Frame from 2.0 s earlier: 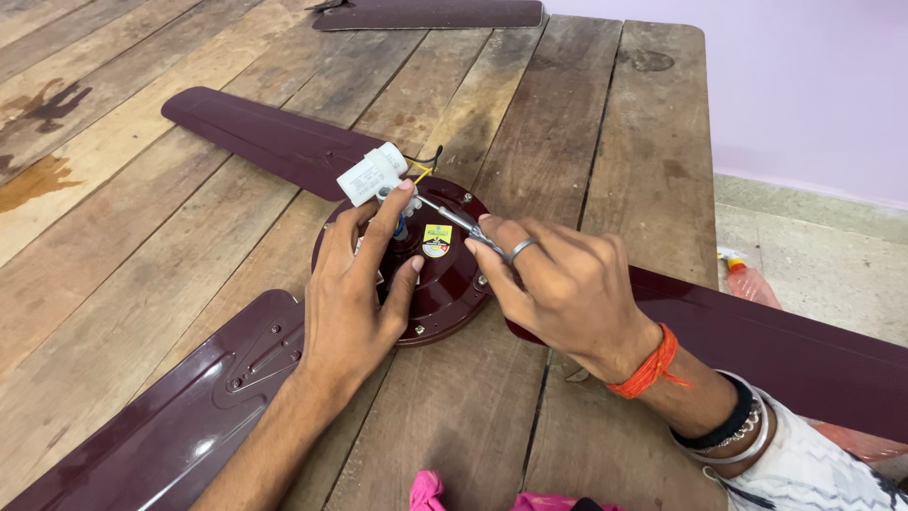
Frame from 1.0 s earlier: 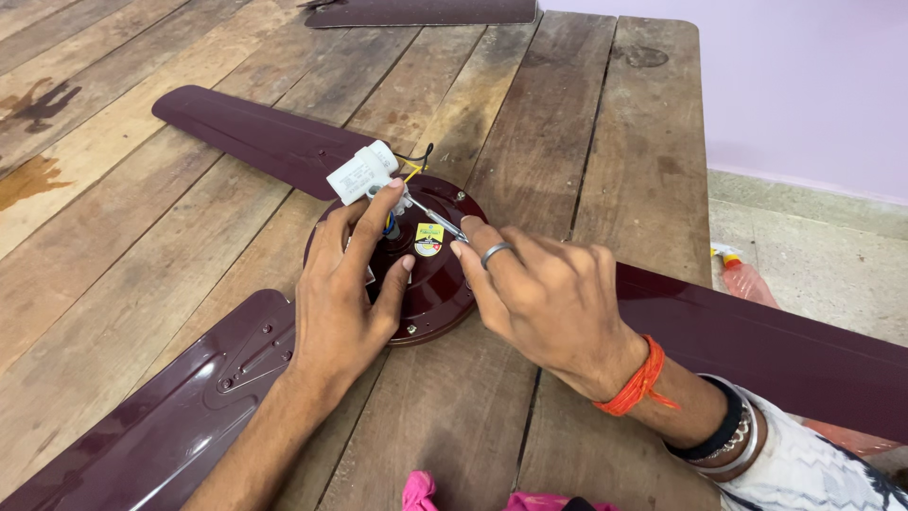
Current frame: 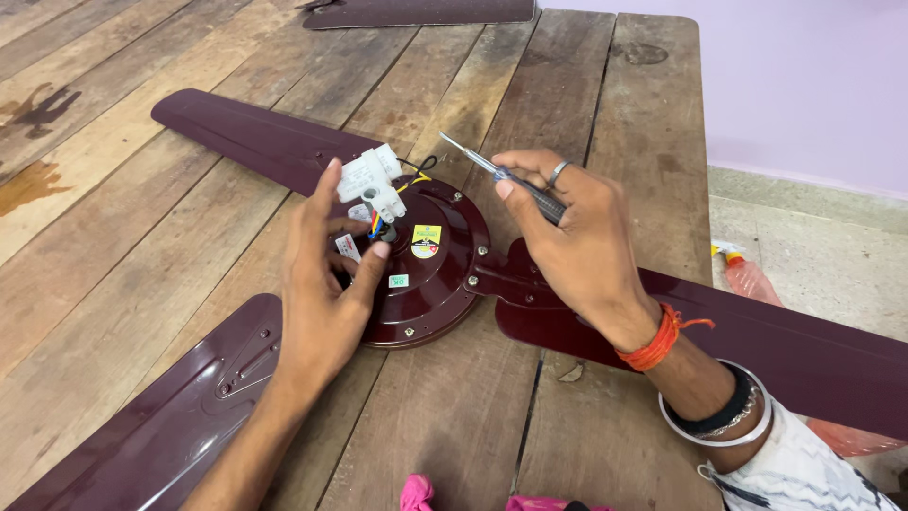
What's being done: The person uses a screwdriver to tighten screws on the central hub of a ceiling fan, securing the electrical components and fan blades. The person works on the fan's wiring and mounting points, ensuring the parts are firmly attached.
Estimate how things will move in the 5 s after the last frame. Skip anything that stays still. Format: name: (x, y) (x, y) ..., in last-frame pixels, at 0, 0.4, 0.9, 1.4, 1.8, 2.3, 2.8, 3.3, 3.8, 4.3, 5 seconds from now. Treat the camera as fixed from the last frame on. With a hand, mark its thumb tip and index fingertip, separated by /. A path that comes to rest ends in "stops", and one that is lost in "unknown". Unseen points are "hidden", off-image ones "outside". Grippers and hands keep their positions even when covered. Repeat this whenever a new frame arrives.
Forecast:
tester screwdriver with red cap: (505, 176) (501, 179) (482, 209) (500, 197) (468, 225) (448, 231) (447, 231) (451, 235) stops
white cylindrical capacitor: (366, 170) (362, 168) (358, 169) (377, 169) (390, 176) stops
left hand: (383, 247)/(332, 163) (401, 274)/(405, 218) (397, 262)/(381, 199) (396, 263)/(367, 198) (395, 263)/(349, 175) (394, 263)/(356, 175) stops
right hand: (503, 183)/(498, 161) (500, 188)/(495, 162) (487, 215)/(476, 195) (507, 204)/(496, 180) (473, 233)/(460, 208) (475, 251)/(444, 230) (477, 252)/(444, 227) (455, 249)/(448, 215) (451, 255)/(452, 215) (447, 257)/(452, 225) (454, 248)/(457, 222)

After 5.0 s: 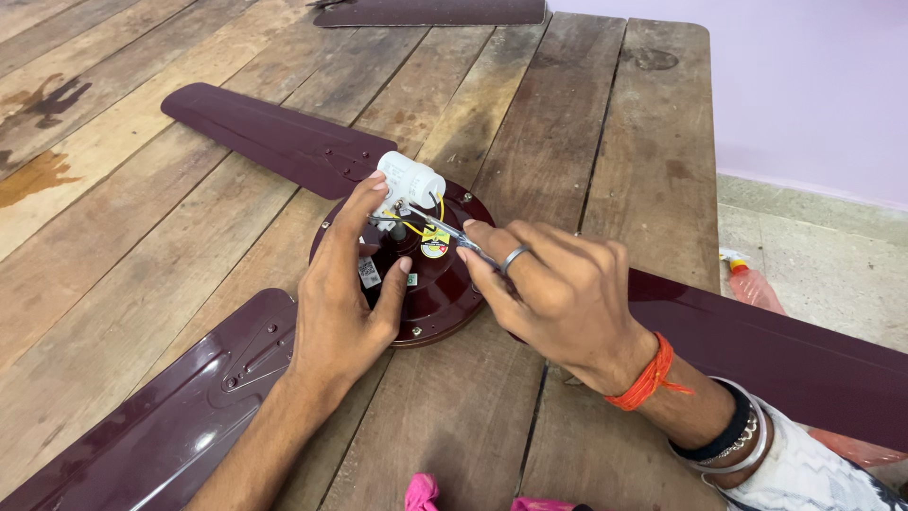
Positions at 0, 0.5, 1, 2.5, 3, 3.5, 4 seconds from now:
tester screwdriver with red cap: (468, 243) (463, 243) (468, 241) (500, 197) (468, 245) (463, 241) (460, 245)
white cylindrical capacitor: (410, 179) (410, 177) (410, 177) (436, 252) stops
left hand: (405, 263)/(378, 183) (404, 262)/(378, 183) (404, 261)/(378, 184) (409, 185)/(392, 167) (374, 198)/(394, 177) (378, 205)/(397, 183) (378, 207)/(397, 185)
right hand: (469, 252)/(474, 226) (471, 256)/(467, 225) (466, 250)/(473, 231) (489, 208)/(480, 165) (471, 256)/(446, 226) (468, 254)/(438, 219) (464, 251)/(434, 219)

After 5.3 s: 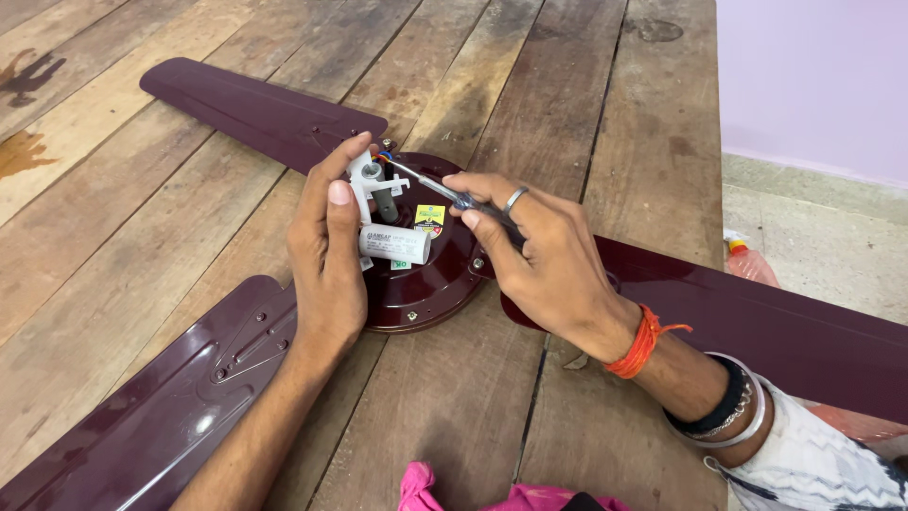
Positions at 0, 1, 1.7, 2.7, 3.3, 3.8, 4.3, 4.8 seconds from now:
tester screwdriver with red cap: (463, 200) (410, 158) (424, 152) (415, 203) (413, 190) (410, 175) (411, 164) (400, 199)
white cylindrical capacitor: (394, 243) (394, 243) (394, 243) (413, 254) (419, 250) (422, 277) stops
white plastic capacitor holder with terminal block: (369, 180) (366, 185) (365, 183) (384, 173) (383, 171) (376, 172) (376, 175) (382, 166)
left hand: (336, 183)/(362, 141) (318, 185)/(343, 148) (301, 187)/(338, 152) (363, 185)/(357, 171) (361, 191)/(351, 189) (364, 190)/(357, 190) (361, 194)/(349, 186) (361, 191)/(347, 188)
right hand: (472, 217)/(454, 179) (434, 181)/(394, 141) (440, 164)/(409, 127) (414, 212)/(401, 180) (413, 203)/(397, 174) (422, 189)/(403, 149) (423, 183)/(407, 136) (402, 213)/(379, 171)

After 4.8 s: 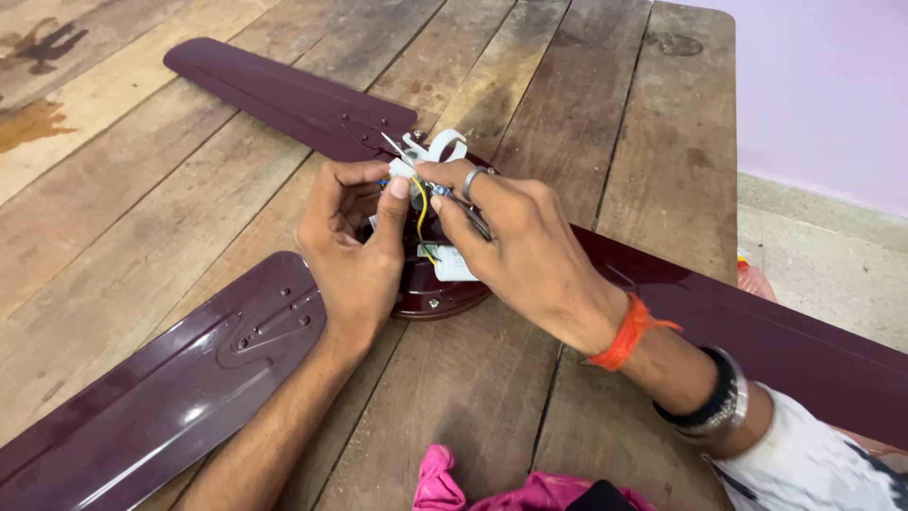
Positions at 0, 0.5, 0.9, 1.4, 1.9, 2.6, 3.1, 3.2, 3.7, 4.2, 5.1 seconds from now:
tester screwdriver with red cap: (440, 189) (444, 180) (450, 182) (450, 163) (508, 149) (508, 161) (504, 168) (504, 169) (500, 171) (514, 161) (491, 199)
white cylindrical capacitor: (457, 263) (457, 263) (457, 263) (457, 263) (457, 263) (420, 274) (403, 281) (397, 267) (397, 267) (400, 287) (460, 297)
white plastic capacitor holder with terminal block: (423, 156) (421, 156) (421, 155) (413, 162) (419, 165) (403, 171) (402, 167) (401, 169) (399, 171) (419, 170) (421, 159)
left hand: (400, 180)/(385, 176) (399, 178)/(385, 174) (402, 180)/(390, 178) (395, 183)/(386, 185) (389, 182)/(391, 164) (357, 173)/(375, 145) (399, 187)/(378, 132) (381, 180)/(380, 129) (364, 180)/(374, 132) (386, 180)/(397, 162) (401, 184)/(402, 158)
right hand: (441, 203)/(422, 160) (447, 195)/(434, 157) (459, 196)/(438, 156) (454, 181)/(446, 138) (510, 159)/(493, 117) (506, 172)/(492, 131) (502, 178)/(493, 147) (502, 180)/(490, 149) (501, 183)/(489, 152) (511, 172)/(501, 137) (500, 211)/(483, 196)

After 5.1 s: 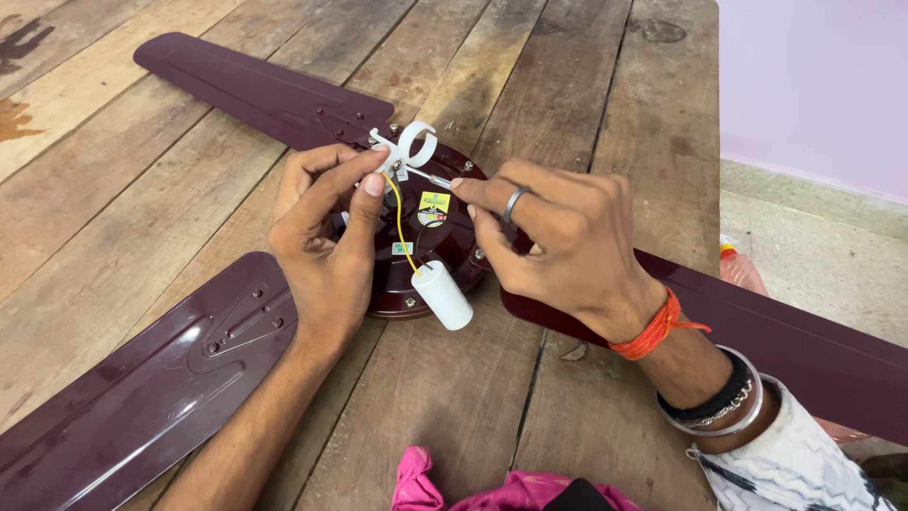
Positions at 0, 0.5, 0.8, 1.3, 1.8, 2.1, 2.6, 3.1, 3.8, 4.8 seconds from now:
tester screwdriver with red cap: (471, 193) (467, 196) (468, 199) (480, 194) (483, 198) (485, 200) (482, 197) (476, 192) (521, 152) (530, 145)
white cylindrical capacitor: (441, 295) (444, 295) (444, 295) (444, 295) (448, 296) (456, 289) (479, 261) (478, 258) (478, 258) (448, 296)
left hand: (378, 179)/(379, 152) (381, 178)/(379, 150) (380, 177)/(378, 152) (371, 179)/(373, 149) (375, 182)/(379, 155) (377, 182)/(380, 153) (378, 186)/(382, 155) (387, 183)/(390, 158) (387, 188)/(393, 159) (496, 308)/(468, 262)
right hand: (481, 206)/(463, 190) (481, 205)/(460, 196) (480, 211)/(462, 189) (488, 202)/(473, 183) (487, 203)/(472, 184) (493, 205)/(475, 192) (495, 211)/(478, 197) (489, 208)/(468, 192) (521, 149)/(501, 131) (500, 167)/(497, 160)

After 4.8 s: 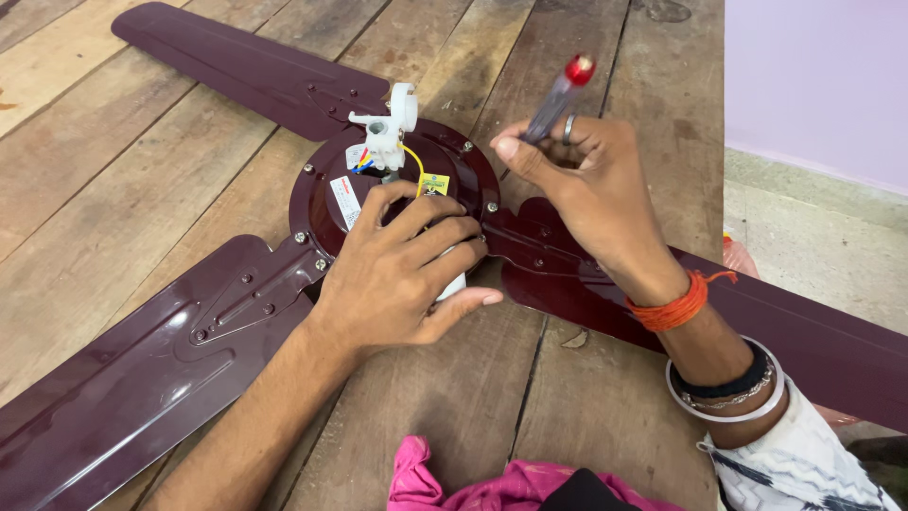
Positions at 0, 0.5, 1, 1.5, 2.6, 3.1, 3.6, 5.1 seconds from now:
tester screwdriver with red cap: (538, 128) (525, 126) (520, 132) (510, 139) (520, 147) (500, 165) (496, 165) (488, 183)
white cylindrical capacitor: (451, 285) (458, 303) stops
left hand: (500, 298)/(472, 250) (491, 278)/(465, 258) (490, 278)/(469, 255) (489, 280)/(468, 257) (487, 271)/(468, 251) (476, 262)/(466, 254) stops
right hand: (506, 151)/(503, 143) (499, 158)/(514, 82) (495, 167)/(503, 96) (513, 145)/(531, 55) (477, 154)/(555, 56) (475, 178)/(525, 83) (477, 174)/(513, 82) (470, 184)/(493, 111)

